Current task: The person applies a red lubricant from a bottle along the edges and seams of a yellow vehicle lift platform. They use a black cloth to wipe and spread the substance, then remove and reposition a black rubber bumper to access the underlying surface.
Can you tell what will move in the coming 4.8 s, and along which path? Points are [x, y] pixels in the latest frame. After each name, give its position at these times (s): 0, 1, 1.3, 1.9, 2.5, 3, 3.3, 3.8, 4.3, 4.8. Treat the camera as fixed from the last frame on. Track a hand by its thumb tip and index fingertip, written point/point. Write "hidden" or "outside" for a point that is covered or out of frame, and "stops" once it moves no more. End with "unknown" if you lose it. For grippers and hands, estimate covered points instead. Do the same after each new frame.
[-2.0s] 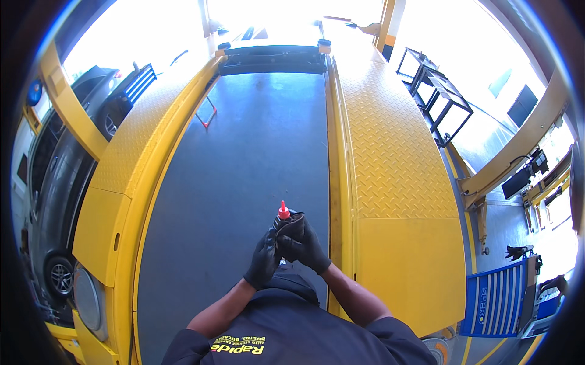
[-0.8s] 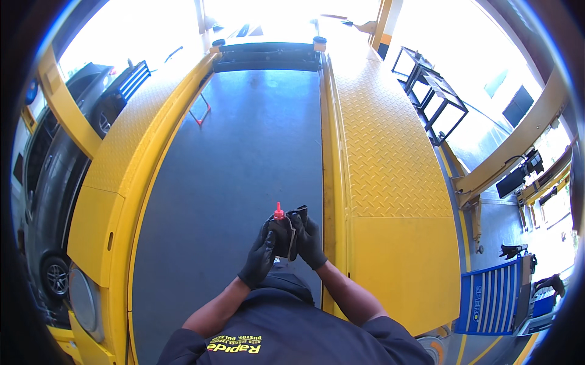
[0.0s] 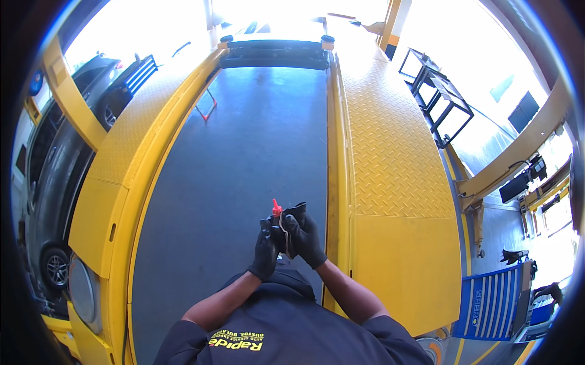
black bottle with red nozzle: [277, 230] [277, 234] [283, 238] [271, 227] [275, 232] [285, 236] [283, 222] [281, 235] [287, 244] [281, 243]
dark wiping cloth: [292, 226] [289, 226] [297, 226] [281, 225] [287, 227] [296, 228] [292, 230] [295, 231] [299, 239] [291, 239]
left hand: [268, 225]/[278, 216] [267, 225]/[283, 232] [275, 226]/[287, 233] [260, 220]/[272, 221] [259, 215]/[276, 219] [276, 231]/[278, 224] [273, 216]/[284, 211] [279, 227]/[279, 217] [270, 223]/[285, 221] [271, 222]/[288, 221]
right hand: [289, 217]/[285, 215] [281, 226]/[278, 222] [295, 212]/[286, 213] [274, 231]/[274, 222] [275, 238]/[272, 220] [294, 221]/[284, 219] [293, 221]/[279, 217] [296, 215]/[286, 212] [293, 223]/[285, 220] [291, 222]/[282, 224]

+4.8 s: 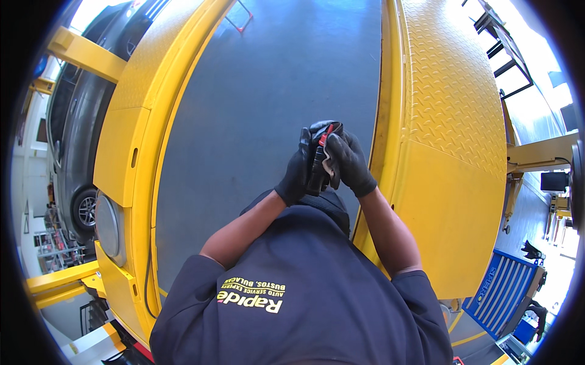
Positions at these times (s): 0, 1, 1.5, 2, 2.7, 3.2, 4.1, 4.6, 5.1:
black bottle with red nozzle: [318, 161] [320, 165] [325, 170] [317, 169] [316, 191] [313, 168] [307, 159] [310, 153] [299, 153]
dark wiping cloth: [331, 157] [334, 156] [346, 155] [338, 150] [340, 164] [336, 156] [324, 155] [325, 155] [311, 158]
left hand: [308, 134]/[329, 135] [331, 164]/[334, 156] [325, 172]/[336, 165] [322, 175]/[330, 169] [322, 186]/[336, 190] [327, 175]/[330, 170] [291, 145]/[309, 145] [328, 159]/[320, 139] [316, 161]/[309, 143]
right hand: [333, 135]/[322, 137] [332, 134]/[327, 144] [345, 133]/[325, 142] [333, 138]/[327, 135] [340, 162]/[334, 159] [346, 137]/[331, 145] [325, 136]/[310, 134] [324, 139]/[315, 115] [302, 153]/[298, 130]

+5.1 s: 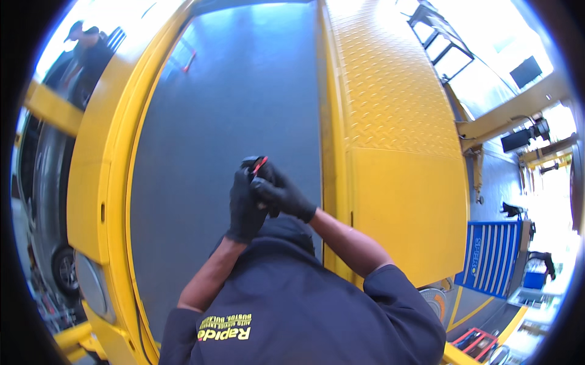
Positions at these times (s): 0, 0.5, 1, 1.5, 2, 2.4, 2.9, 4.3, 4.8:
black bottle with red nozzle: [252, 182] [249, 182] [266, 180] [261, 184] [254, 165] [295, 145] [314, 76] outside outside
dark wiping cloth: [264, 185] [261, 178] [277, 180] [271, 183] [278, 177] [300, 165] [306, 90] outside outside
left hand: [270, 187]/[260, 171] [267, 189]/[258, 173] [280, 184]/[269, 162] [279, 187]/[270, 162] [261, 166]/[258, 145] [267, 124]/[266, 103] outside outside outside
right hand: [255, 182]/[248, 161] [255, 184]/[246, 168] [275, 162]/[266, 167] [266, 171]/[257, 161] [280, 158]/[272, 157] [300, 151]/[295, 149] [314, 77]/[312, 81] outside outside

